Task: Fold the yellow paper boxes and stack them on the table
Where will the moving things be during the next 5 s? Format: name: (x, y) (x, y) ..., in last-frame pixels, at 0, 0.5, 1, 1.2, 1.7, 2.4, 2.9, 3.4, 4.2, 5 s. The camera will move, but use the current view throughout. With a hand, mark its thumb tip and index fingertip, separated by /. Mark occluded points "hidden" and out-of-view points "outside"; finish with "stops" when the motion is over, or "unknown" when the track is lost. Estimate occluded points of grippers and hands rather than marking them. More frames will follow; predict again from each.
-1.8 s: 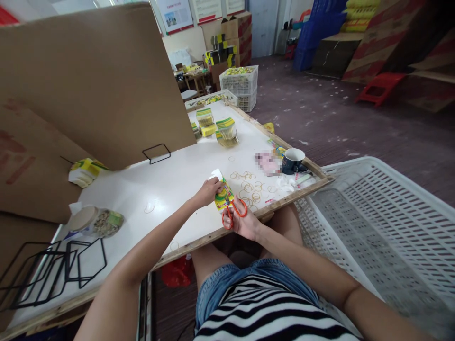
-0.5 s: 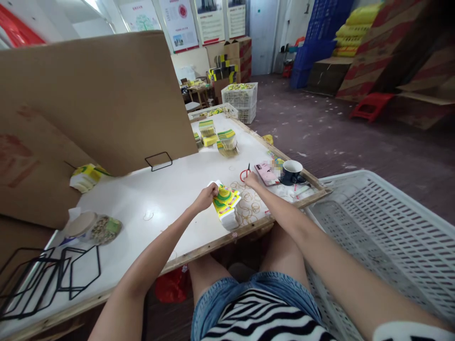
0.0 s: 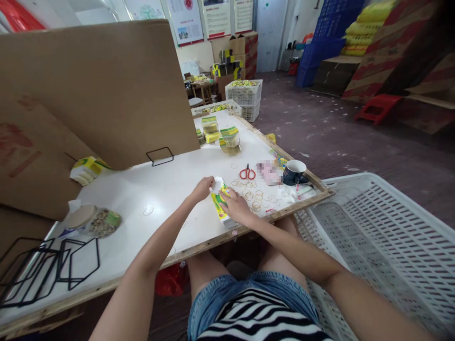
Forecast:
yellow paper box: hidden hidden hidden hidden hidden (231, 209) (236, 218) (229, 233) (229, 229) (229, 238)
left hand: (216, 184)/(214, 185) (214, 183)/(213, 180) (236, 219)/(230, 194) (232, 213)/(227, 193) (227, 204)/(223, 191) (231, 227)/(236, 206) (225, 235)/(223, 216) (223, 238)/(234, 231) (225, 232)/(210, 214) (224, 238)/(220, 222)
right hand: (220, 205)/(218, 193) (221, 203)/(220, 192) (239, 200)/(233, 193) (241, 204)/(236, 199) (240, 210)/(237, 206) (248, 210)/(245, 211) (247, 220)/(245, 223) (240, 231)/(240, 230) (236, 230)/(236, 221) (236, 219)/(228, 216)

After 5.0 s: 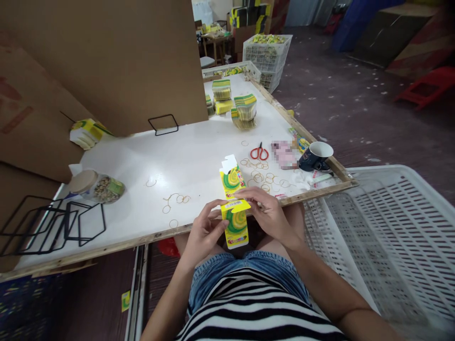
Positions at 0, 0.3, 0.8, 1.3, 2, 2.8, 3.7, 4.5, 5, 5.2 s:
yellow paper box: (235, 223) (233, 217) (238, 224) (360, 179) hidden hidden hidden hidden hidden hidden
yellow paper box: hidden hidden hidden hidden (248, 189) (235, 208) (234, 216) (231, 225) (227, 230) (229, 230)
left hand: (229, 222)/(227, 203) (228, 219)/(225, 201) (233, 221)/(232, 202) (235, 202)/(234, 184) (234, 219)/(247, 211) (231, 218)/(237, 209) (229, 217)/(224, 198) (226, 227)/(219, 201) (220, 230)/(212, 205) (223, 230)/(212, 204)
right hand: (247, 204)/(237, 199) (235, 212)/(229, 198) (238, 204)/(230, 200) (308, 194)/(304, 190) (260, 194)/(253, 198) (241, 208)/(241, 202) (240, 212)/(237, 194) unknown

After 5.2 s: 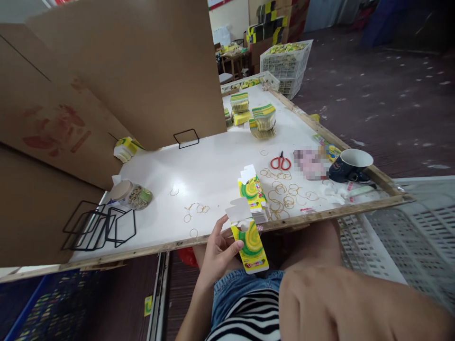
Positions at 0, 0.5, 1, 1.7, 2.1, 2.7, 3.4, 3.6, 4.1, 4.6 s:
stack of flat yellow boxes: (251, 190) (251, 190) (251, 190) (251, 190) (251, 190) (251, 190) (251, 190) (251, 190) (256, 193) (262, 187)
yellow paper box: (250, 243) (243, 235) (245, 239) (241, 231) (240, 231) (239, 236) (284, 221) outside outside outside
yellow paper box: hidden hidden hidden hidden hidden hidden hidden hidden (253, 190) (267, 196)
left hand: (243, 243)/(231, 215) (237, 235)/(221, 210) (239, 237)/(232, 220) (235, 232)/(230, 216) (236, 234)/(231, 216) (234, 234)/(226, 212) (250, 219)/(249, 198) (257, 216)/(254, 196) (249, 208)/(255, 207) (263, 237)/(274, 232)

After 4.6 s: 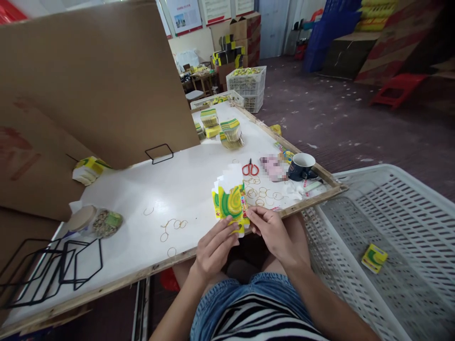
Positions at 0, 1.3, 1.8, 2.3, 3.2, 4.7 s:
yellow paper box: (233, 205) (224, 230) (228, 238) (238, 251) (231, 241) (348, 233)
left hand: (233, 244)/(240, 237) (216, 230)/(205, 215) (221, 242)/(207, 215) (231, 254)/(224, 238) (227, 245)/(220, 221) (227, 241)/(238, 231)
right hand: (244, 211)/(243, 219) (230, 228)/(231, 236) (233, 235)/(230, 214) (236, 231)/(233, 234) (232, 231)/(228, 215) (249, 213)/(246, 221)

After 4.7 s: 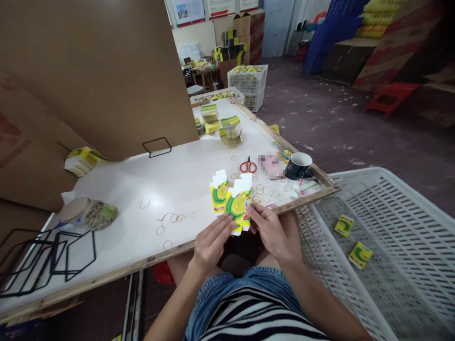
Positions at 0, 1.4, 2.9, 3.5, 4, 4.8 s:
yellow paper box: (239, 205) (226, 225) (223, 237) (259, 215) (340, 243) (340, 243)
yellow paper box: hidden hidden hidden hidden (223, 193) (231, 199)
left hand: (225, 234)/(238, 224) (222, 228)/(204, 206) (219, 238)/(215, 215) (229, 220)/(227, 201) (223, 211)/(223, 203) (226, 230)/(235, 225)
right hand: (248, 207)/(244, 215) (231, 223)/(234, 207) (225, 229)/(220, 215) (271, 206)/(275, 196) (272, 202)/(271, 202) (240, 205)/(240, 213)

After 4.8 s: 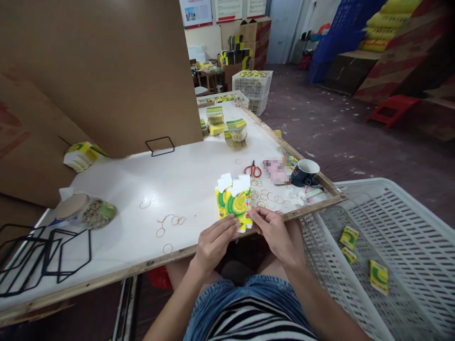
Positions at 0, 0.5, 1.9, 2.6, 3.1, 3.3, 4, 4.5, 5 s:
stack of flat yellow boxes: (224, 197) (224, 197) (224, 197) (224, 197) (224, 197) (224, 197) (232, 198) (237, 194) (237, 194)
yellow paper box: (239, 204) (222, 237) (234, 258) (234, 240) (242, 244) (248, 242) (397, 320) stops
yellow paper box: hidden hidden hidden hidden hidden hidden (230, 198) (235, 228) (233, 241)
left hand: (233, 236)/(244, 231) (209, 231)/(224, 220) (231, 252)/(229, 241) (232, 239)/(230, 221) (239, 238)/(233, 219) (245, 236)/(239, 215) (228, 216)/(234, 212) (222, 238)/(211, 214) (227, 239)/(230, 227)
right hand: (249, 211)/(247, 218) (230, 227)/(232, 224) (238, 233)/(237, 241) (238, 234)/(232, 219) (241, 224)/(238, 221) (250, 223)/(246, 219) (261, 214)/(255, 218) (249, 223)/(245, 224) (238, 232)/(235, 229)

